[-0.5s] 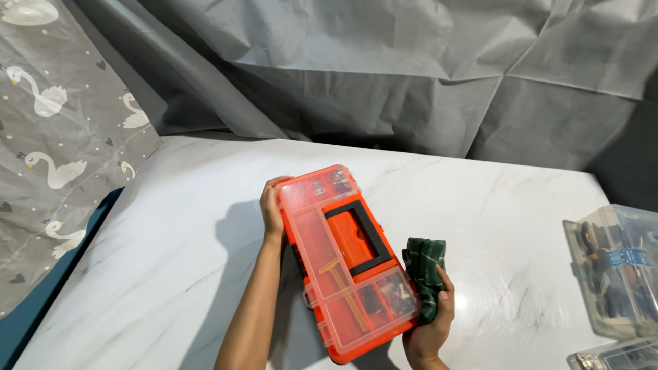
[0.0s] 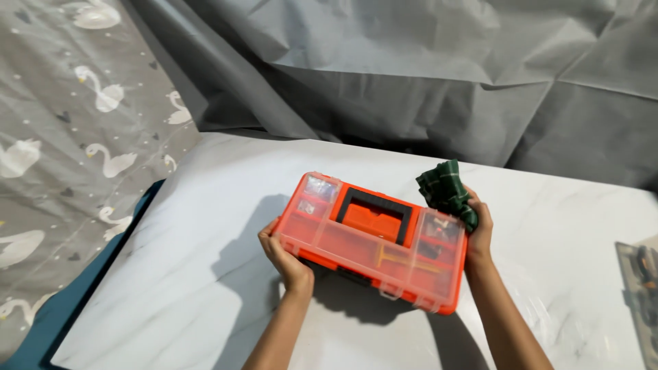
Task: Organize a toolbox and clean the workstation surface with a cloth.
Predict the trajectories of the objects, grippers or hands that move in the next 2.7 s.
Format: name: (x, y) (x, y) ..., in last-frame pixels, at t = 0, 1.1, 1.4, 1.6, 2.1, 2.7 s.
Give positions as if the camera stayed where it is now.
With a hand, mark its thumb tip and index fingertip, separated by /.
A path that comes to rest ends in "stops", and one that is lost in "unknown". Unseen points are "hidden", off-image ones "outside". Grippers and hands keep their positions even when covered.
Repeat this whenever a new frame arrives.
green checked cloth: (446, 193) (286, 242) (303, 192) (287, 240) (281, 222) (357, 187)
left hand: (275, 232)/(278, 221) (262, 226)/(280, 207) (259, 227)/(278, 204) (253, 227)/(271, 203) (235, 234)/(251, 209) (290, 223)/(294, 205)
right hand: (472, 201)/(457, 182) (310, 266)/(284, 257) (313, 210)/(298, 192) (305, 263)/(283, 246) (294, 239)/(285, 225) (358, 208)/(352, 184)

